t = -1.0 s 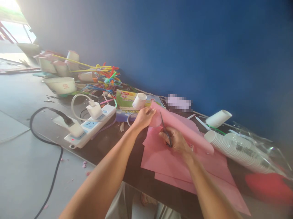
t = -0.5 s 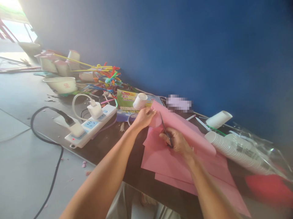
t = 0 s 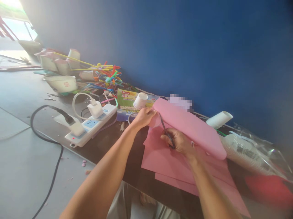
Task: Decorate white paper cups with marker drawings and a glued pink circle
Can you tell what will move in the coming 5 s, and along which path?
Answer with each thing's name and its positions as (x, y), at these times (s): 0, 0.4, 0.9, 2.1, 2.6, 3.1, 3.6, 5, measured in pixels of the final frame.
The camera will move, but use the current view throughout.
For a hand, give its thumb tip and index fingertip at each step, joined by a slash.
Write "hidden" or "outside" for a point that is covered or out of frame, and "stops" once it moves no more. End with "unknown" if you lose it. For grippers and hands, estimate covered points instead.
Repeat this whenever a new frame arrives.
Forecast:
black-handled scissors: (166, 130) (166, 132) (165, 132) (171, 131) (168, 130) (166, 131) (171, 129) (173, 130)
pink paper sheet: (187, 126) (179, 120) (175, 122) hidden (181, 122) (180, 121) (179, 121) (175, 121)
right hand: (160, 137)/(164, 139) (161, 138)/(165, 140) (161, 139)/(165, 140) (166, 132)/(167, 136) (161, 128)/(165, 131) (160, 130)/(163, 133) (166, 128)/(165, 134) (169, 134)/(171, 139)

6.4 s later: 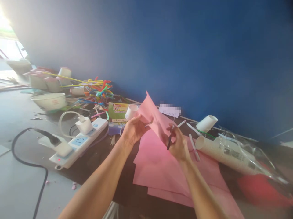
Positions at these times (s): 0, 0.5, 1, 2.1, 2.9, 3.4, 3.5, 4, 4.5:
black-handled scissors: (172, 133) (176, 136) (180, 139) (166, 137) (163, 139) (162, 137) (163, 137) (164, 137) (165, 135)
pink paper sheet: (158, 119) (167, 128) (177, 110) (161, 112) (160, 113) (162, 114) (163, 115) (165, 116) (168, 118)
left hand: (143, 115)/(145, 113) (157, 128)/(162, 126) (160, 127)/(161, 128) (148, 115)/(147, 116) (147, 114)/(147, 114) (148, 116)/(148, 117) (149, 117)/(148, 118) (153, 120)/(154, 122) (153, 118)/(156, 121)

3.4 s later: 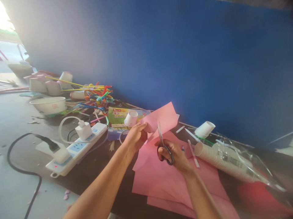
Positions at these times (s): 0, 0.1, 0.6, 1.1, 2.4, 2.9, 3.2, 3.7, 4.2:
pink paper sheet: (162, 120) (163, 121) (165, 123) (168, 124) (167, 124) (168, 124) stops
left hand: (149, 122)/(149, 123) (150, 123)/(149, 124) (154, 126)/(154, 128) (153, 124)/(156, 127) (158, 129)/(155, 131) (158, 129)/(156, 129) (157, 129)/(156, 131) (155, 130)/(154, 131) (155, 130)/(151, 133)

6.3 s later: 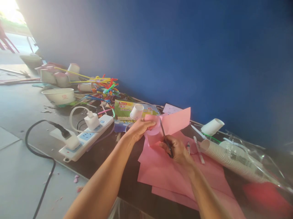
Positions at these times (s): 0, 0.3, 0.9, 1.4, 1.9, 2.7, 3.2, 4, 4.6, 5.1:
right hand: (160, 145)/(162, 144) (160, 145)/(162, 144) (161, 147)/(164, 147) (161, 146)/(163, 146) (161, 145)/(164, 146) (161, 145)/(165, 147) (160, 144)/(164, 147) (160, 144)/(164, 148) stops

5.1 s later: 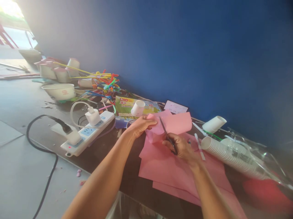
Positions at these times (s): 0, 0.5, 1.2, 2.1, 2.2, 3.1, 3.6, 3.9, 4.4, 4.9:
black-handled scissors: (167, 136) (167, 135) (167, 135) (177, 128) (185, 126) (177, 130) (188, 127) (183, 127) (167, 133) (166, 132)
pink paper sheet: (175, 123) (178, 124) (178, 124) (178, 119) (178, 118) (175, 116) stops
pink paper circle: hidden hidden hidden hidden (155, 120) (166, 124) (172, 126) (167, 125) (158, 118) (160, 120)
right hand: (162, 142)/(167, 145) (162, 142)/(166, 145) (162, 142)/(166, 145) (173, 131)/(170, 128) (187, 128)/(176, 124) (170, 134)/(173, 125) (178, 127)/(182, 124) (175, 127)/(179, 125) (160, 133)/(161, 132) (159, 133)/(159, 133)

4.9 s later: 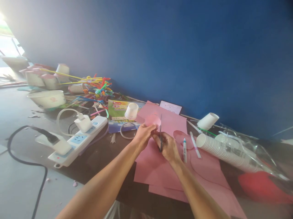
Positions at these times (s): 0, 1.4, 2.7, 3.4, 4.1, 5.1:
black-handled scissors: (161, 134) (162, 133) (176, 127) (162, 133) stops
pink paper circle: (153, 122) (153, 121) (161, 128) (152, 123) stops
left hand: (159, 126)/(157, 127) (158, 125)/(155, 127) (164, 129)/(163, 129) (158, 124)/(155, 125) stops
right hand: (153, 136)/(153, 135) (155, 135)/(157, 139) (168, 128)/(170, 127) (154, 135)/(156, 135) (154, 136)/(156, 138) (154, 137)/(157, 141)

